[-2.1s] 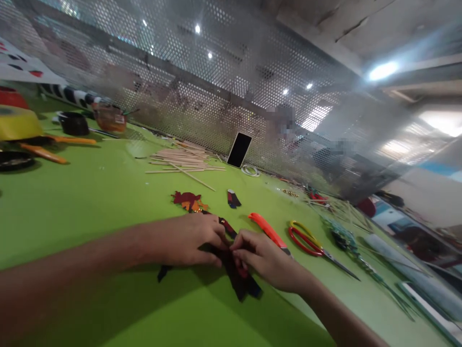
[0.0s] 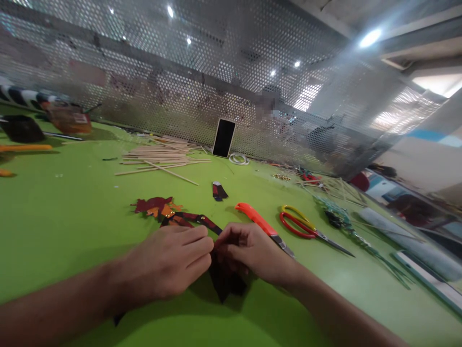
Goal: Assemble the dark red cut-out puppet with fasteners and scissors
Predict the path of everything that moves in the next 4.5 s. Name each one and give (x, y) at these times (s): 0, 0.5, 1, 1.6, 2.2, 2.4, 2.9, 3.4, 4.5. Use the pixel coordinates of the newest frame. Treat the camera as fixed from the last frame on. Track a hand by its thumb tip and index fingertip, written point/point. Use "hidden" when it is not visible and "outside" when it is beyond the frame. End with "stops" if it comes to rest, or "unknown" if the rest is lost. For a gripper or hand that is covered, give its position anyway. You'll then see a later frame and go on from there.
dark red cut-out puppet: (182, 222) (180, 224) (181, 224) (181, 213) (179, 215) (173, 213) (178, 215) (177, 219) (166, 220)
left hand: (211, 249)/(199, 267) (215, 264)/(200, 276) (210, 260)/(197, 277) (214, 257)/(215, 259) (216, 255)/(220, 258) (213, 252)/(215, 256) (217, 252)/(223, 251) (214, 249)/(215, 253) (203, 254)/(207, 259)
right hand: (221, 254)/(216, 251) (216, 262)/(218, 258) (219, 261)/(214, 258) (224, 261)/(220, 257) (221, 251)/(224, 248) (226, 250)/(227, 245) (224, 256)/(229, 250) (218, 263)/(224, 251) (227, 252)/(229, 259)

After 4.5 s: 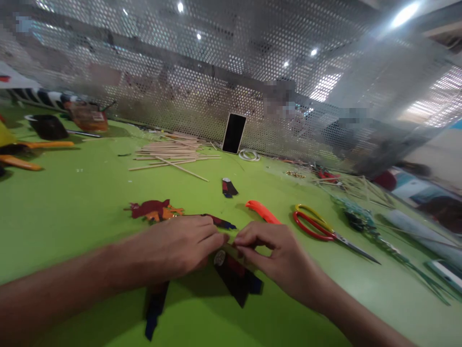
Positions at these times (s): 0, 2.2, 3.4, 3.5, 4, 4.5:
dark red cut-out puppet: (177, 215) (182, 219) (217, 239) (223, 231) (204, 228) (210, 221)
dark cut-out puppet leg: (239, 278) (239, 278) (239, 278) (239, 278) (248, 295) (244, 288)
small brass fastener: (233, 245) hidden hidden (228, 237) (233, 237) (232, 236)
left hand: (213, 251)/(217, 256) (218, 257)/(224, 266) (217, 240)/(214, 244) (215, 249)/(210, 262) (223, 272)/(210, 282) (217, 268)/(217, 279)

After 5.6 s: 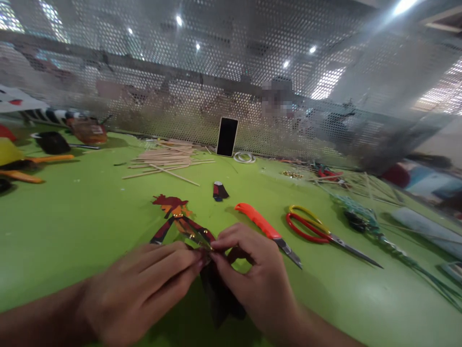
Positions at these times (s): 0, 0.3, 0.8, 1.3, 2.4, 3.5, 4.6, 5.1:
dark red cut-out puppet: (189, 231) (188, 232) (192, 233) (189, 232) (194, 223) (189, 218) (190, 220) (191, 222)
dark cut-out puppet leg: (219, 297) (220, 299) (217, 302) (219, 303) (222, 267) (223, 230) (221, 233) (223, 244)
left hand: (186, 272)/(204, 268) (183, 280)/(204, 280) (183, 271)/(210, 276) (173, 280)/(209, 271) (196, 249)/(190, 261) (200, 241)/(206, 245) (207, 251)/(210, 249) (202, 253)/(209, 256)
right hand: (215, 252)/(210, 254) (218, 253)/(213, 254) (217, 255)/(207, 258) (217, 256)/(208, 255) (214, 260)/(200, 253) (216, 248)/(206, 244) (221, 249)/(200, 247) (214, 251)/(201, 256)

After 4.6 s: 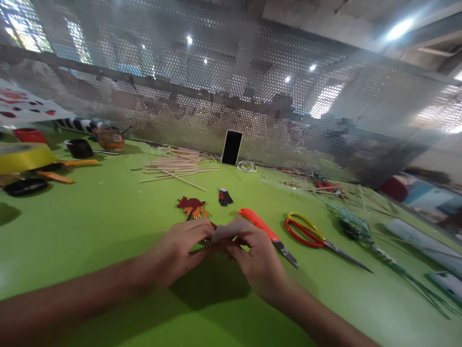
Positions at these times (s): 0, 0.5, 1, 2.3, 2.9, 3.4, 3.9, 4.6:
dark red cut-out puppet: (202, 220) (204, 221) (207, 230) (211, 233) stops
dark cut-out puppet leg: (228, 231) (230, 240) (231, 278) (226, 275) stops
dark cut-out puppet leg: (224, 197) (224, 197) (224, 197) (211, 201) (198, 223) (190, 252) (195, 291) (199, 271)
red and yellow scissors: (320, 240) (320, 240) (320, 240) (320, 240) (309, 236) (288, 229) (242, 280) (243, 282)
left hand: (216, 246)/(219, 245) (212, 247)/(217, 251) (199, 268)/(220, 258) (196, 202)/(201, 193) (202, 218)/(198, 228) (204, 243)/(203, 249) (182, 285)/(193, 288) (192, 292)/(207, 275)
right hand: (227, 246)/(210, 242) (222, 247)/(212, 249) (233, 247)/(222, 257) (206, 189)/(219, 191) (276, 207)/(270, 200) (290, 220)/(282, 210) (242, 261)/(218, 250) (233, 273)/(214, 247)

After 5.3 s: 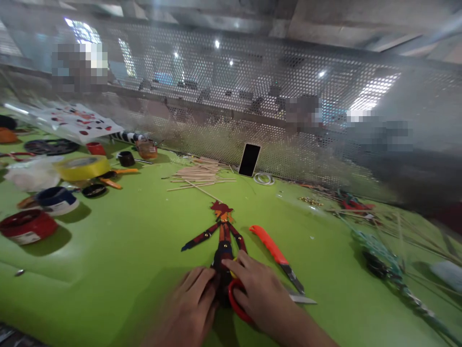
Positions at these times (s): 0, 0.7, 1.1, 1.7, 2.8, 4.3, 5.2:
red and yellow scissors: (244, 299) (245, 297) (265, 282) (251, 291) stops
right hand: (239, 288)/(223, 263) (240, 289)/(222, 264) (254, 275)/(242, 269) (246, 286)/(230, 273) stops

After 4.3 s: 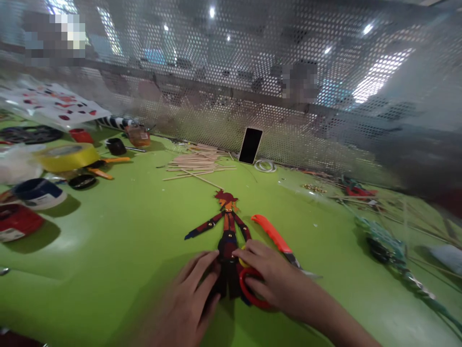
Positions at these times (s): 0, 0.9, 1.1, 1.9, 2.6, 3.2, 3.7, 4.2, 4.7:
red and yellow scissors: (254, 283) (254, 284) (254, 284) (257, 243) (244, 235) (242, 236) (237, 237) (223, 236) (227, 231)
left hand: (211, 287)/(224, 267) (215, 287)/(226, 266) (216, 286)/(225, 266) (219, 284)/(225, 265) (220, 286)/(223, 265) (219, 284)/(224, 265) (218, 285)/(225, 266) (218, 284)/(227, 265) (225, 287)/(227, 262)
right hand: (247, 277)/(233, 264) (247, 278)/(233, 261) (247, 279)/(235, 267) (256, 194)/(262, 201) (254, 186)/(256, 193) (253, 188)/(254, 197) (236, 200)/(236, 198) (203, 214)/(205, 200) (212, 209)/(213, 195)

